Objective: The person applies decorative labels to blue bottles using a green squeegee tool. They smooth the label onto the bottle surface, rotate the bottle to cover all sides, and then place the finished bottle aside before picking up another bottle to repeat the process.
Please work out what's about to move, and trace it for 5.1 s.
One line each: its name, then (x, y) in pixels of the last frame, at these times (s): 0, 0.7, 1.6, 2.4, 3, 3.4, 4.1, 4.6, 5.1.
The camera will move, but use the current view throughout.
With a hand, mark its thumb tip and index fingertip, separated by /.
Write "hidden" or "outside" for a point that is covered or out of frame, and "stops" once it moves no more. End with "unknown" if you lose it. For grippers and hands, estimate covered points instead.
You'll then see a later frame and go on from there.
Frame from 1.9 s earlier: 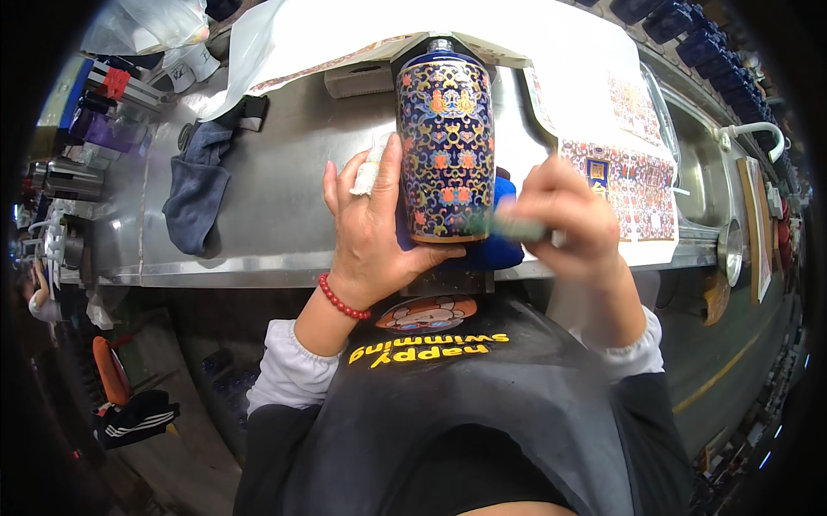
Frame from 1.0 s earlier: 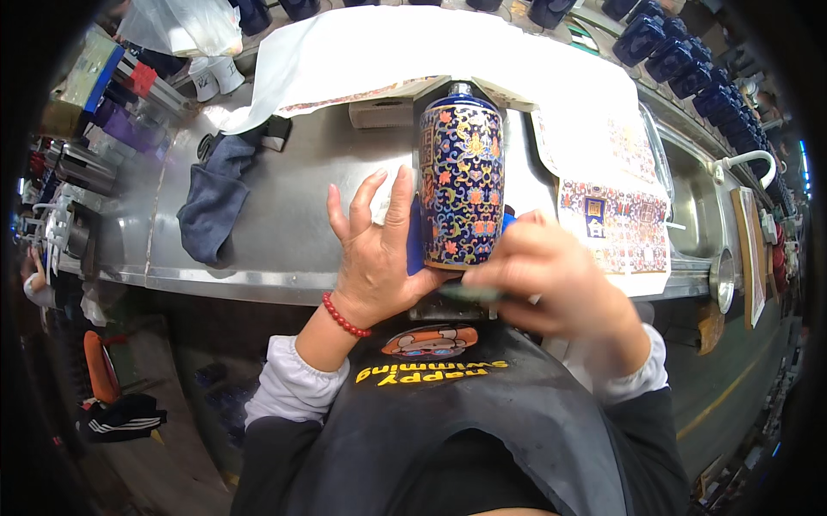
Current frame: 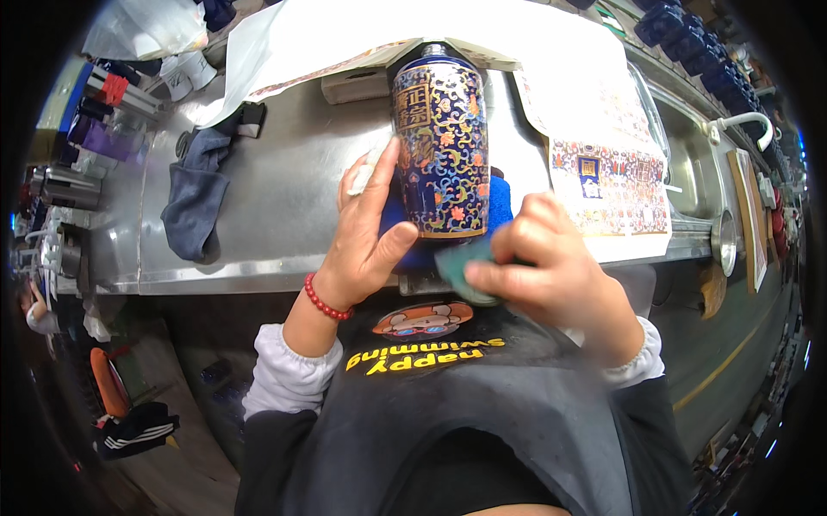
green squeegee: (465, 268) (503, 226) (466, 265) (473, 278) (467, 254) (471, 259) (496, 237) (496, 237) (528, 215)
left hand: (431, 237)/(392, 139) (451, 271)/(447, 216) (444, 230)/(383, 138) (451, 235)/(392, 128) (446, 247)/(397, 131) (439, 226)/(392, 128) (454, 292)/(458, 249) (412, 275)/(429, 257) (424, 226)/(384, 160)
right hand: (502, 275)/(485, 265) (503, 221)/(503, 204) (484, 212)/(469, 187) (494, 287)/(480, 267) (496, 274)/(484, 260) (491, 280)/(477, 265) (490, 227)/(498, 213) (492, 228)/(497, 212) (522, 218)/(517, 178)

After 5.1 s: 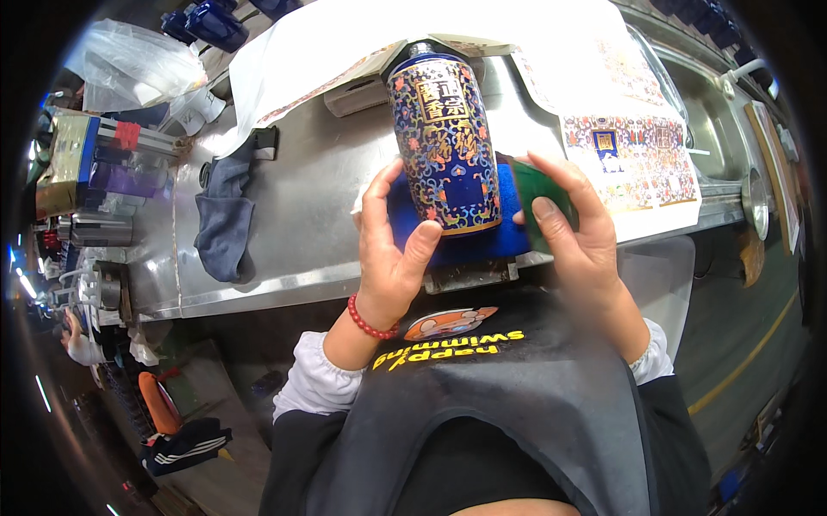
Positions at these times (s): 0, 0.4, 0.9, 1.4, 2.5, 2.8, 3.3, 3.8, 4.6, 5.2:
green squeegee: (540, 200) (505, 192) hidden hidden (506, 236) (504, 233) (450, 276) (475, 248) (486, 247) (493, 155)
left hand: (438, 225)/(393, 165) (445, 226)/(395, 157) (444, 231)/(395, 153) (451, 228)/(401, 153) (468, 237)/(410, 139) (446, 228)/(403, 145) (447, 233)/(396, 155) (467, 234)/(400, 148) (477, 233)/(390, 150) (488, 259)/(411, 148)
right hand: (535, 204)/(523, 164) (486, 217)/(493, 146) (468, 229)/(490, 138) (485, 225)/(494, 139) (523, 252)/(509, 227) (519, 249)/(503, 230) (486, 294)/(471, 278) (494, 277)/(481, 262) (513, 271)/(497, 252) (496, 172)/(481, 147)

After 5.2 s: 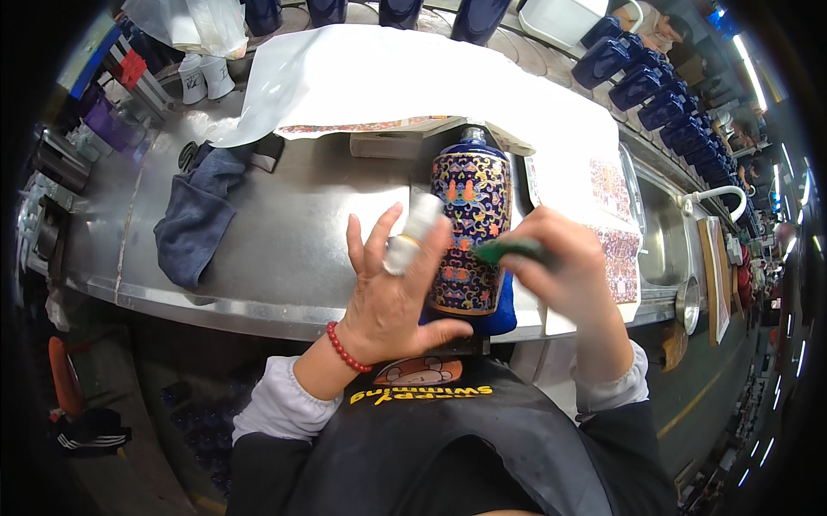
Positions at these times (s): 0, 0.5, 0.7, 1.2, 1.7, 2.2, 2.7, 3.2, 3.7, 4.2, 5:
blue bottle with ornate label: (469, 223) (469, 219) (469, 219) (467, 222) (467, 222) (471, 225) (472, 220) (472, 219) (472, 220) (472, 240) (471, 246)
green squeegee: (509, 252) (529, 246) (528, 247) (528, 246) (536, 245) (551, 216) (503, 263) (511, 244) (506, 245) (473, 202) (457, 218)
left hand: (473, 334)/(443, 224) (502, 328)/(472, 238) (500, 331)/(464, 236) (463, 277)/(450, 221) (456, 309)/(439, 228) (451, 312)/(438, 235) (440, 246)/(450, 221) (443, 238)/(453, 216) (444, 243)/(454, 224) (430, 256)/(438, 238) (419, 258)/(428, 241)
right hand: (506, 266)/(504, 243) (525, 238)/(529, 230) (526, 233)/(528, 227) (528, 232)/(529, 227) (536, 231)/(537, 221) (547, 226)/(549, 200) (511, 303)/(504, 269) (519, 273)/(509, 246) (518, 273)/(514, 249) (488, 203)/(479, 188) (472, 200)/(471, 203)

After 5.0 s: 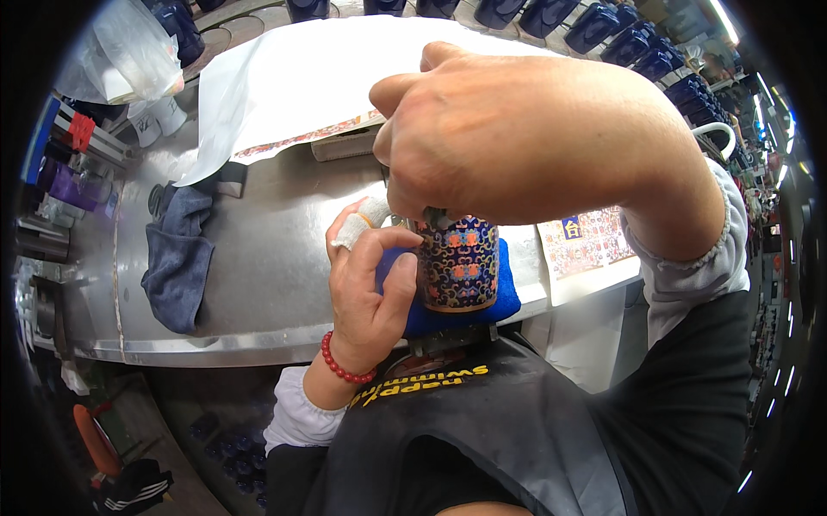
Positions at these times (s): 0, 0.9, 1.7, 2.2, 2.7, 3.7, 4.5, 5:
blue bottle with ornate label: (459, 239) (461, 242) (454, 213) (456, 213) (458, 213) (451, 211) stops
green squeegee: (437, 218) (442, 222) (545, 194) (543, 207) (542, 211) (533, 223) (512, 211) (512, 210)
left hand: (405, 261)/(412, 241) (407, 259)/(414, 242) (421, 241)/(449, 229) (433, 241)/(450, 231) (437, 245)/(447, 232) (417, 251)/(445, 227) (421, 254)/(447, 233) (428, 247)/(446, 232)
right hand: (449, 195)/(449, 198) (456, 213)/(450, 216) (533, 206)/(531, 172) (536, 218)/(535, 188) (533, 221)/(534, 193) (532, 227)/(534, 200) (513, 224)/(508, 196) unknown

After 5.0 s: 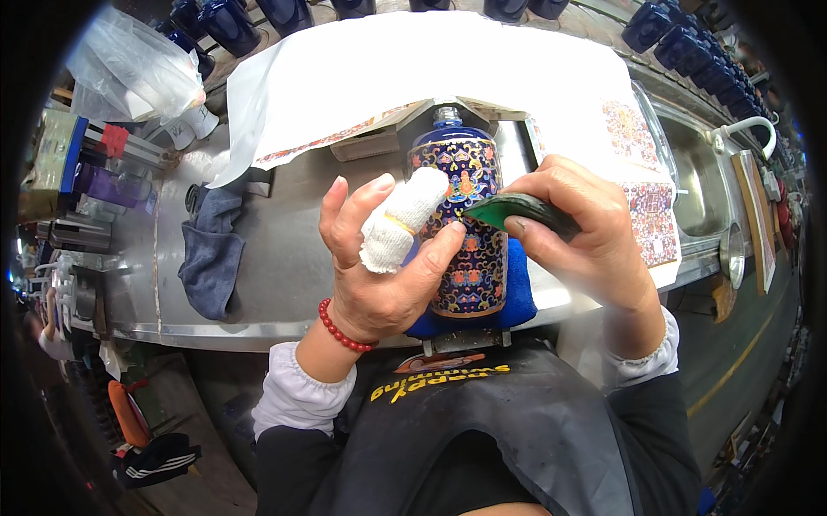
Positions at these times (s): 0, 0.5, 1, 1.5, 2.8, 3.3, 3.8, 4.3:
green squeegee: (516, 215) (516, 214) (531, 218) (530, 232) (524, 231) (526, 232) (526, 234) (528, 219)
left hand: (436, 250)/(452, 235) (433, 258)/(452, 237) (447, 253)/(455, 231) (527, 331)/(497, 236) (494, 342)/(444, 227) (485, 319)/(457, 245) (473, 308)/(453, 241) (469, 297)/(454, 205)

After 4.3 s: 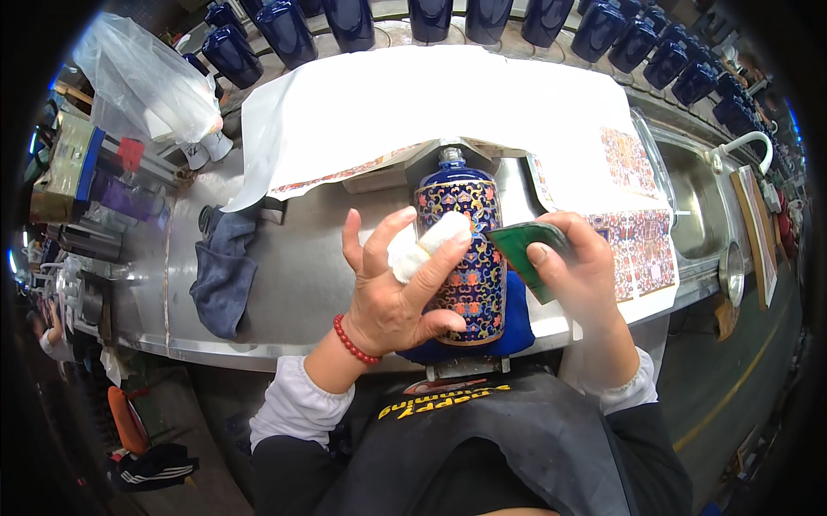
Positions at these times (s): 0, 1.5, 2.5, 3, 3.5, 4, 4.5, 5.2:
green squeegee: (526, 253) (528, 222) (497, 276) (505, 242) (511, 209) (511, 209) (511, 209) (503, 195)
left hand: (469, 326)/(458, 240) (458, 260)/(443, 203) (478, 297)/(436, 191) (477, 300)/(441, 215) (475, 300)/(439, 210) (480, 305)/(440, 209) (483, 300)/(439, 201) (483, 313)/(457, 202)
right hand: (529, 251)/(530, 228) (533, 224)/(531, 203) (517, 273)/(500, 253) (515, 230)/(482, 194) (508, 240)/(466, 208) (511, 238)/(473, 204) (514, 232)/(476, 201) (522, 227)/(503, 182)

